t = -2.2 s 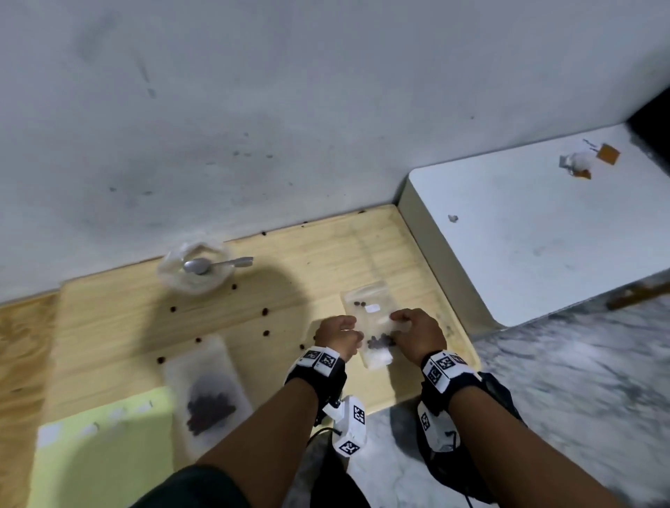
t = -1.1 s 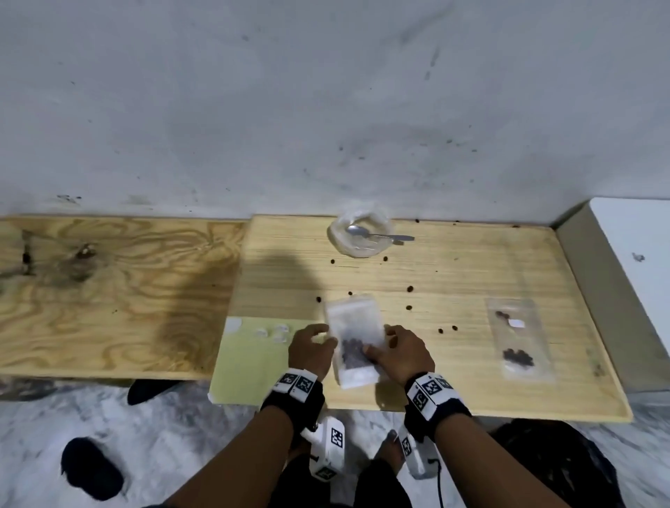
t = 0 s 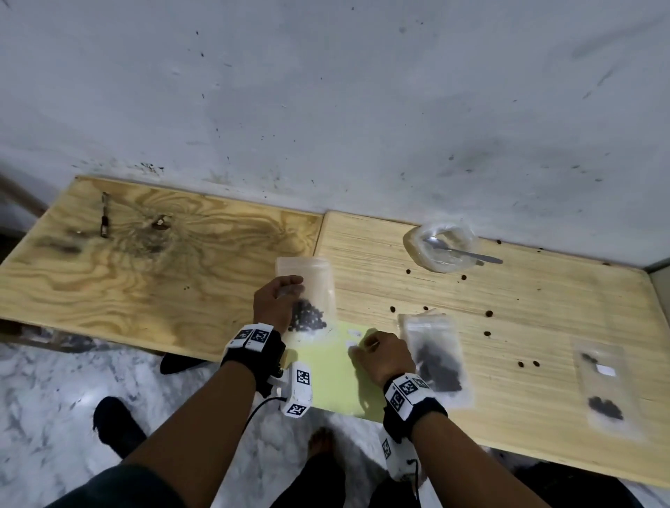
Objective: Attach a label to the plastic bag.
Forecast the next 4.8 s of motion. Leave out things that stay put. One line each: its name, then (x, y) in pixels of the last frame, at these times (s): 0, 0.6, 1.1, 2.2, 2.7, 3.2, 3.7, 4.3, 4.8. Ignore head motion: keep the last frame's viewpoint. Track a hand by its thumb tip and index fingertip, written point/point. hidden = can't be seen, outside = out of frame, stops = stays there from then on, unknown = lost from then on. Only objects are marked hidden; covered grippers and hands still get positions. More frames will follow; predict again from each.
clear zip bag of black granules: (307, 299) (311, 324) (354, 333) (382, 332) (506, 349) (605, 383) (609, 388) stops
clear zip bag of black granules: (437, 359) (437, 359) (437, 359) (437, 359) (437, 359) (437, 359) (437, 359) (463, 367) (455, 364)
small white label: (353, 344) (356, 325) (354, 311) hidden (505, 325) (604, 361) stops
left hand: (303, 293)/(302, 285) (304, 312)/(306, 305) (345, 328)/(357, 298) (373, 321)/(378, 300) (479, 360)/(494, 347) (598, 393)/(584, 373) (528, 356)/(534, 351) (435, 364)/(439, 364) (422, 360)/(417, 350)
right hand: (356, 348)/(362, 352) (363, 327)/(367, 334) (359, 310)/(362, 313) (398, 318)/(413, 317) (525, 372)/(529, 359) (631, 401)/(627, 391) (537, 389)/(541, 387) (458, 379)/(469, 359) (456, 371)/(469, 360)

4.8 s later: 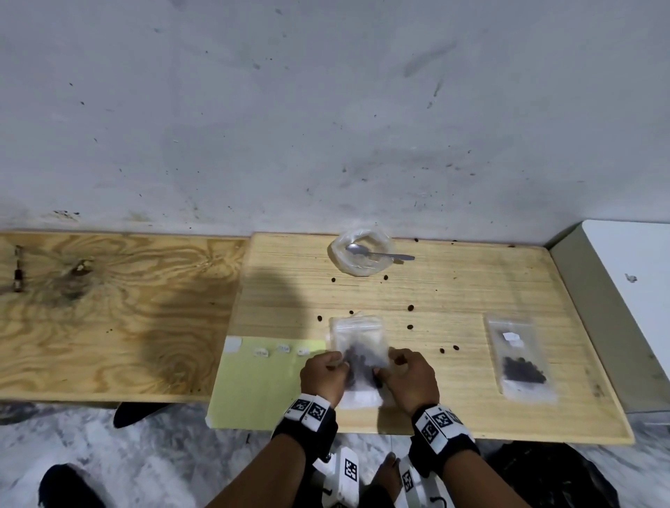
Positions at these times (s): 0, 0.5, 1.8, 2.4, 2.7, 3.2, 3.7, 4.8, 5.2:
clear zip bag of black granules: (360, 360) (299, 342) (273, 346) (278, 354) (284, 357) (298, 350) (372, 337) (521, 356) (521, 356)
clear zip bag of black granules: hidden hidden (349, 349) (349, 349) (349, 349) (349, 349) (349, 349) (349, 349) (378, 362)
small white label: (304, 352) hidden (277, 319) (281, 325) (284, 328) (299, 322) (366, 311) (515, 331) (515, 331)
left hand: (344, 363)/(341, 354) (283, 335)/(289, 329) (264, 334)/(271, 307) (272, 325)/(276, 311) (279, 334)/(280, 313) (292, 326)/(294, 309) (362, 325)/(363, 295) (473, 342)/(477, 333) (357, 350)/(357, 341)
right hand: (377, 368)/(391, 355) (328, 342)/(324, 338) (274, 320)/(280, 319) (284, 322)/(299, 322) (287, 330)/(299, 321) (300, 324)/(311, 313) (392, 353)/(392, 345) (490, 355)/(491, 347) (391, 376)/(395, 357)

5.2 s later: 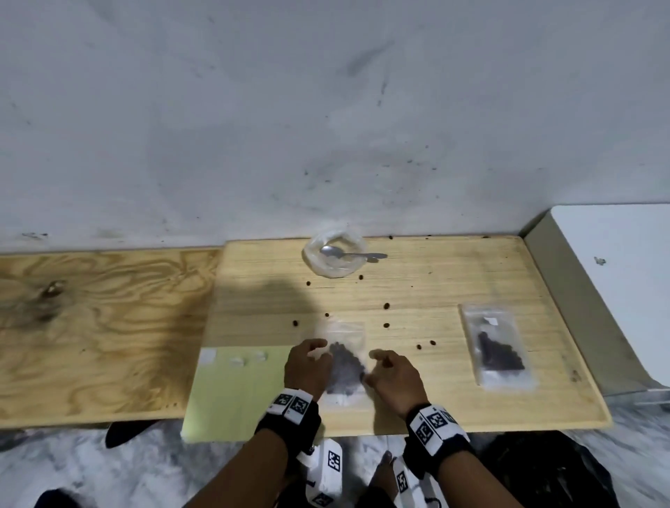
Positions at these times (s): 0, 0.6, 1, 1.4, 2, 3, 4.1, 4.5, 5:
clear zip bag of black granules: (343, 364) (328, 360) (234, 357) (181, 361) (202, 365) (245, 370) (497, 340) (496, 341) (497, 345)
small white label: (260, 356) (260, 356) (258, 357) (257, 357) (233, 343) (257, 337) (490, 316) stops
left hand: (329, 353)/(329, 344) (314, 363)/(319, 352) (243, 351)/(243, 341) (185, 356)/(187, 345) (203, 350)/(208, 333) (249, 345)/(247, 323) (480, 349)/(473, 330) (481, 350)/(481, 332) (348, 348)/(349, 338)
right hand: (365, 377)/(370, 357) (363, 358)/(362, 357) (293, 351)/(277, 348) (256, 359)/(263, 356) (234, 344)/(239, 351) (258, 340)/(276, 332) (505, 360)/(511, 347) (508, 357)/(513, 345) (377, 371)/(376, 359)

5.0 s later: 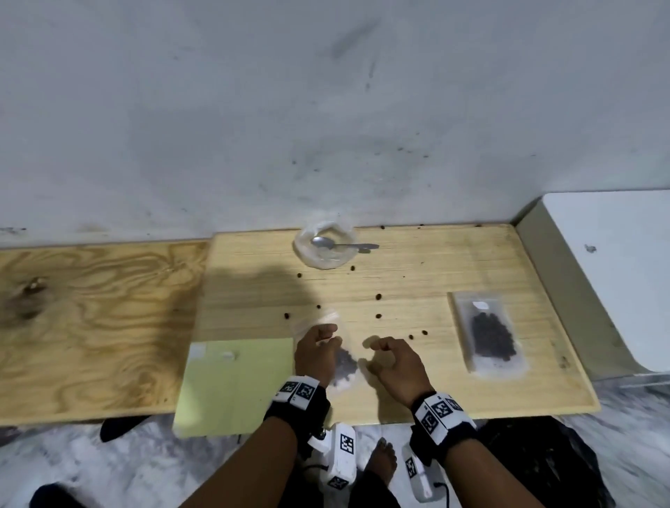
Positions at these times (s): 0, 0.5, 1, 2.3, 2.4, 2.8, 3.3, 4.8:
clear zip bag of black granules: (337, 356) (327, 354) (246, 337) (236, 338) (249, 337) (275, 336) (286, 336) (303, 312)
small white label: (227, 355) (227, 355) hidden (232, 306) (246, 302) (275, 301) (284, 303) (303, 285)
left hand: (340, 340)/(341, 330) (312, 363)/(315, 351) (234, 337)/(232, 327) (213, 319)/(220, 292) (227, 319)/(237, 290) (264, 304)/(267, 288) (274, 305)/(276, 292) (280, 329)/(285, 308)
right hand: (369, 362)/(368, 350) (339, 367)/(340, 353) (280, 339)/(276, 337) (233, 308)/(241, 315) (246, 303)/(253, 311) (275, 302)/(285, 308) (289, 301)/(314, 293) (323, 330)/(324, 317)

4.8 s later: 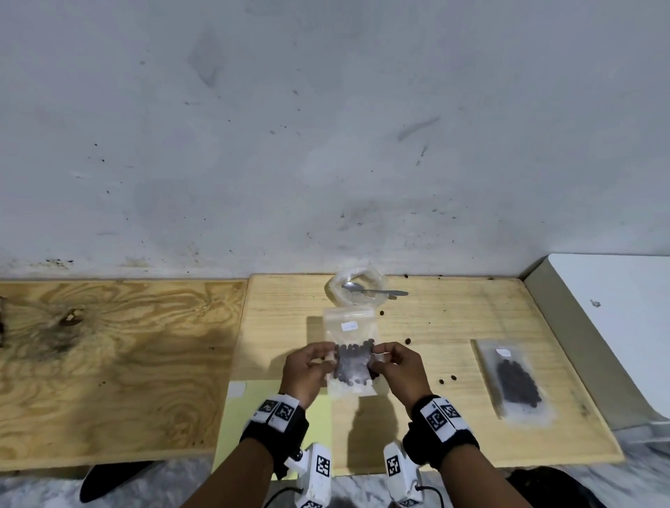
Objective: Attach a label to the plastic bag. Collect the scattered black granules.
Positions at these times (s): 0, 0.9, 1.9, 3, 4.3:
clear zip bag of black granules: (353, 352) (497, 380) (515, 377) stops
small white label: (350, 326) (510, 348) stops
metal spoon: (374, 290) (374, 290) (376, 289) (430, 305) hidden
bowl-shaped rolled plastic bag: (357, 289) (357, 289) (357, 289) (341, 286) (342, 285)
left hand: (331, 368)/(335, 347) (502, 374)/(499, 365) (341, 292)/(346, 282) (332, 298)/(325, 284) (331, 292)/(328, 277)
right hand: (371, 369)/(372, 357) (535, 378)/(537, 373) (391, 292)/(397, 298) (458, 317)/(449, 323) (409, 269)/(408, 273)

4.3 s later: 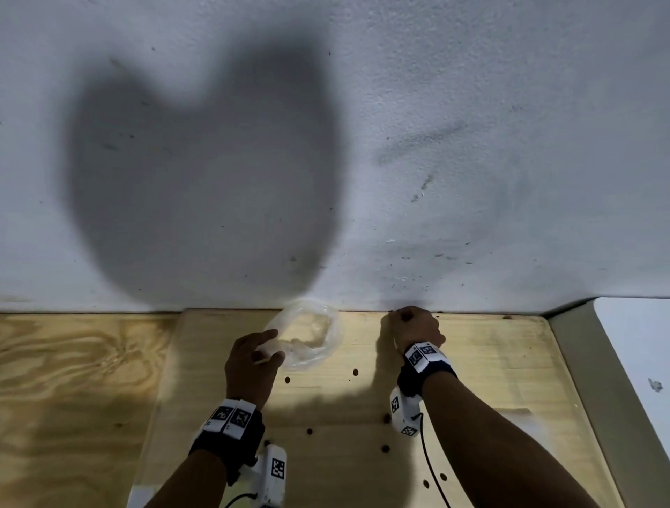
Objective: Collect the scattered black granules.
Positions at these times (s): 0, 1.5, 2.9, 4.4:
bowl-shaped rolled plastic bag: (303, 334) (351, 385) (359, 396) (347, 376)
left hand: (283, 352)/(279, 333) (332, 397)/(325, 372) (336, 411)/(337, 386) (322, 399)/(319, 374)
right hand: (397, 312)/(395, 318) (444, 482)/(443, 484) (435, 478)/(433, 484) (390, 418)/(394, 424)

